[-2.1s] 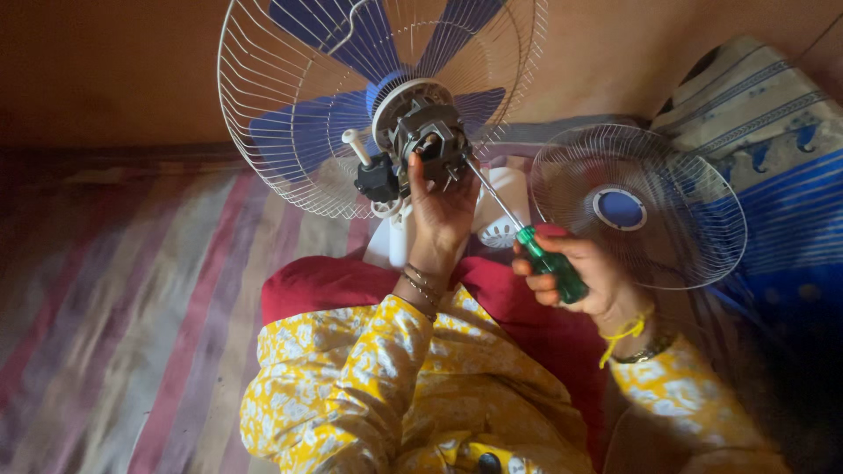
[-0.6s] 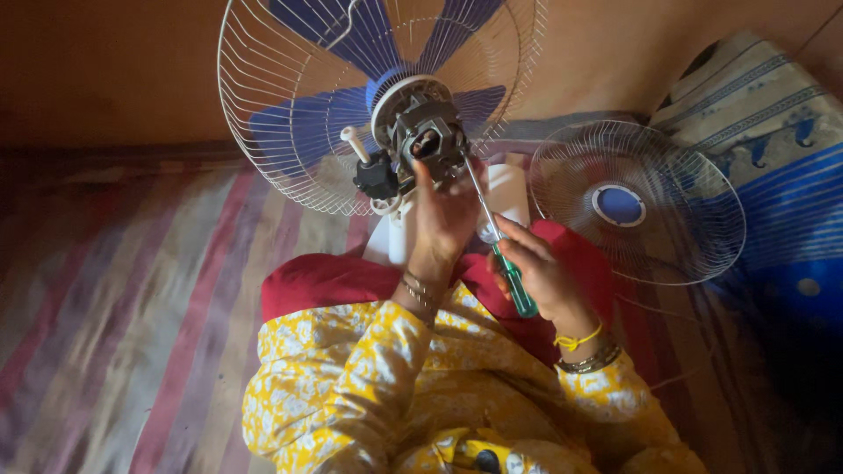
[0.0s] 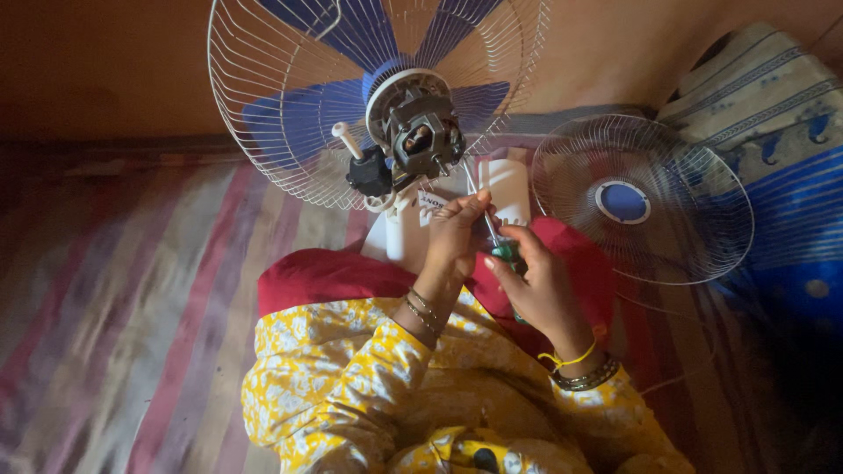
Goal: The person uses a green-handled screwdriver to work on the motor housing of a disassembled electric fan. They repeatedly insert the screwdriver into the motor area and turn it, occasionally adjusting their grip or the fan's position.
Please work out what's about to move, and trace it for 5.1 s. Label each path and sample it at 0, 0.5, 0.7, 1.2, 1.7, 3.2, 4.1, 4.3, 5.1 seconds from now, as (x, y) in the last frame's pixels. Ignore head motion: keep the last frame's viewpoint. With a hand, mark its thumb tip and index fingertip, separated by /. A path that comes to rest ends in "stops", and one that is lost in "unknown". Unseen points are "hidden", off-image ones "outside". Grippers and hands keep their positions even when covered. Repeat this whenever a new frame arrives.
green-handled screwdriver: (498, 242) (493, 244) (493, 243) (493, 244) (514, 231) (524, 225) (526, 227) (530, 219) (513, 223)
left hand: (480, 196)/(484, 199) (475, 192)/(483, 197) (475, 190)/(484, 197) (467, 187)/(483, 187) (426, 168)/(479, 160) (497, 185)/(499, 195) (402, 162)/(462, 138) stops
right hand: (489, 261)/(500, 232) (485, 261)/(492, 239) (487, 261)/(492, 240) (514, 272)/(501, 270) (523, 275)/(533, 243) (571, 265)/(557, 240) (546, 255)/(522, 254) (545, 243)/(552, 220) (518, 248)/(527, 218)

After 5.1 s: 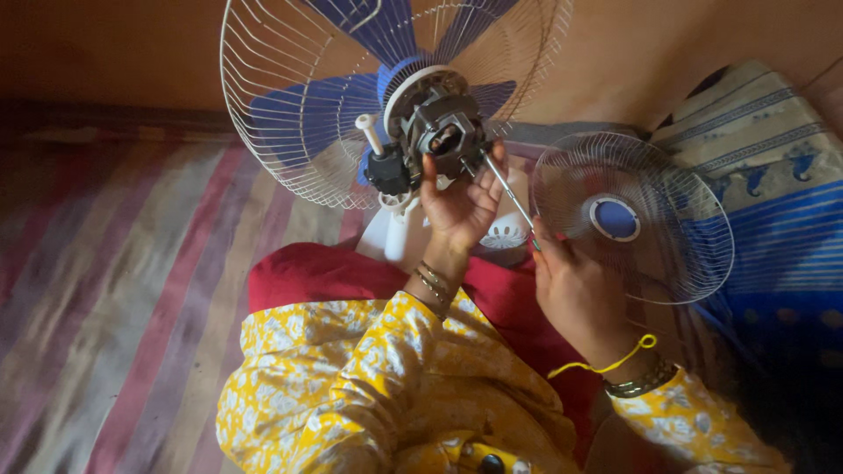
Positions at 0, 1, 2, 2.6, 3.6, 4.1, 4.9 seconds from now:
green-handled screwdriver: (533, 229) (529, 244) (517, 243) (521, 246) (560, 267) (537, 224) (537, 253)
left hand: (422, 160)/(482, 140) (428, 160)/(491, 146) (470, 189)/(498, 185) (489, 188)/(501, 185) (545, 264)/(565, 223) (541, 238)/(547, 224) (561, 238)/(548, 227)
right hand: (537, 255)/(547, 226) (541, 233)/(502, 238) (525, 244)/(509, 227) (542, 265)/(507, 273) (551, 283)/(591, 281) (572, 303)/(595, 283) (561, 319)/(584, 315)

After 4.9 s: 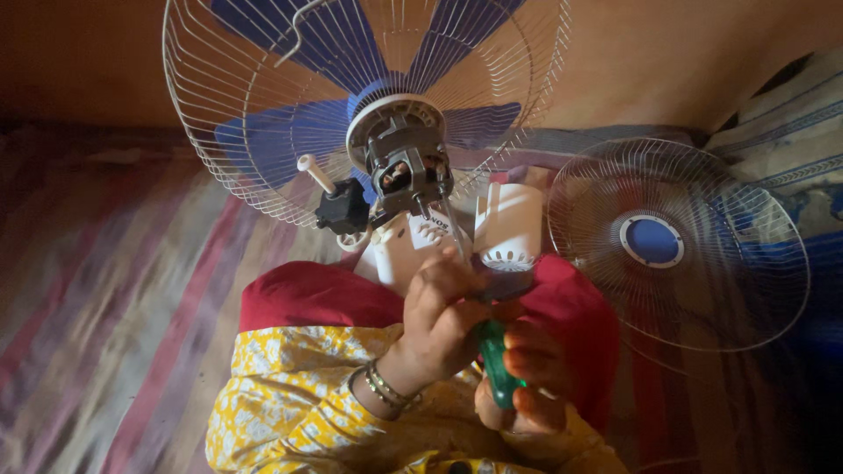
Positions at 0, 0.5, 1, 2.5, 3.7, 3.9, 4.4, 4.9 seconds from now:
green-handled screwdriver: (485, 323) (490, 287) (501, 333) (486, 289) stops
left hand: (511, 309)/(491, 298) (501, 308)/(509, 293) (496, 318)/(516, 280) (472, 270)/(479, 237) (468, 267)/(476, 238) (468, 265)/(475, 238) (474, 292)/(487, 286) (458, 297)/(496, 288)
right hand: (512, 399)/(533, 403) (504, 382)/(534, 377) (518, 359)/(531, 350) (500, 370)/(526, 363) (489, 368)/(521, 368) (499, 368)/(528, 378) (498, 393)/(503, 387) (495, 365)/(546, 354)

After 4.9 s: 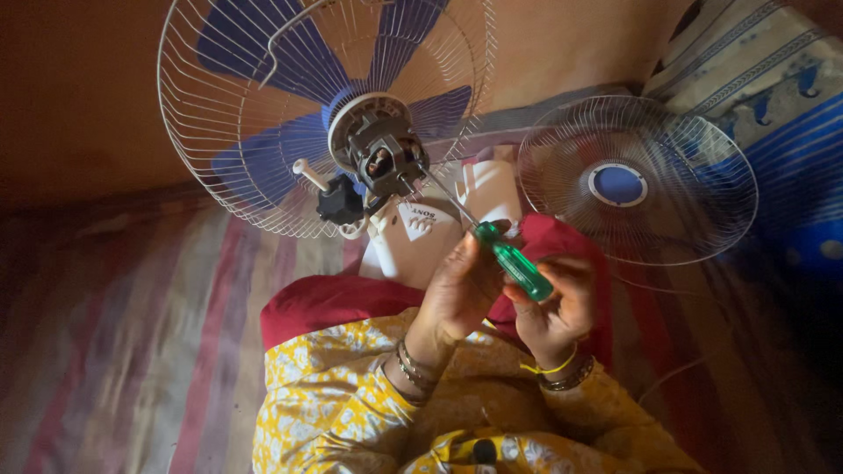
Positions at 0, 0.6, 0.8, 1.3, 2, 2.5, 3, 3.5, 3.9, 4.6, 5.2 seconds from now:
left hand: (466, 244)/(494, 231) (466, 244)/(490, 218) (472, 242)/(492, 212) (476, 234)/(486, 231) (465, 238)/(487, 214) (462, 235)/(484, 216) (461, 240)/(492, 218) (472, 244)/(487, 236) (477, 243)/(499, 233) (477, 244)/(496, 230) (475, 239)/(493, 227)
right hand: (510, 289)/(548, 266) (501, 308)/(548, 267) (493, 314)/(543, 280) (507, 291)/(524, 287) (503, 288)/(530, 280) (498, 300)/(510, 286) (504, 302)/(539, 280) (505, 297)/(528, 281) (506, 296)/(529, 289) (504, 312)/(547, 288) (515, 299)/(524, 280)

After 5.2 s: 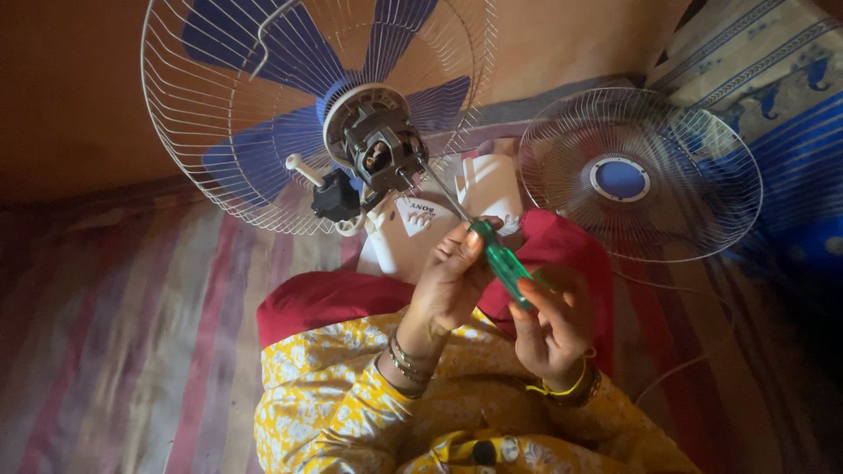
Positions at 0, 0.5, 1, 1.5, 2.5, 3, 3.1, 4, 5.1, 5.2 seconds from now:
right hand: (515, 299)/(525, 280) (515, 295)/(545, 276) (508, 300)/(529, 277) (511, 296)/(542, 275) (522, 299)/(548, 279) (516, 320)/(505, 296) (516, 318)/(509, 302) (529, 288)/(534, 265) (511, 290)/(526, 264) (520, 288)/(541, 256)

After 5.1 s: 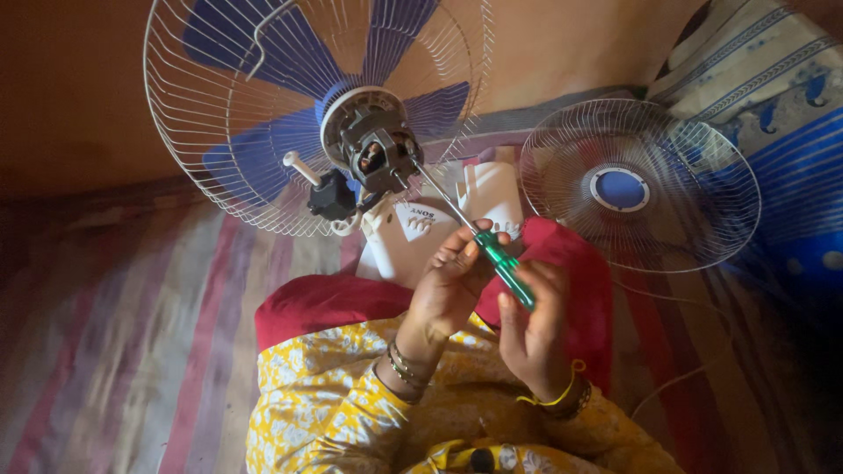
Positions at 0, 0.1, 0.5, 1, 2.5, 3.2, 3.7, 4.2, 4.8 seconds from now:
green-handled screwdriver: (481, 236) (484, 238) (489, 241) (491, 243) (493, 241) (494, 244) (496, 246) (496, 248) (526, 279)
left hand: (471, 246)/(486, 226) (474, 248)/(488, 227) (480, 246)/(493, 233) (484, 251)/(498, 229) (483, 246)/(484, 221) (490, 247)/(485, 234) (485, 250)/(486, 229) (486, 251)/(492, 233) (503, 259)/(509, 245)
right hand: (508, 296)/(523, 271) (518, 295)/(539, 263) (518, 289)/(519, 278) (522, 293)/(541, 274) (512, 288)/(542, 268) (512, 288)/(525, 278) (511, 295)/(539, 270) (526, 289)/(540, 270) (582, 309)/(571, 315)

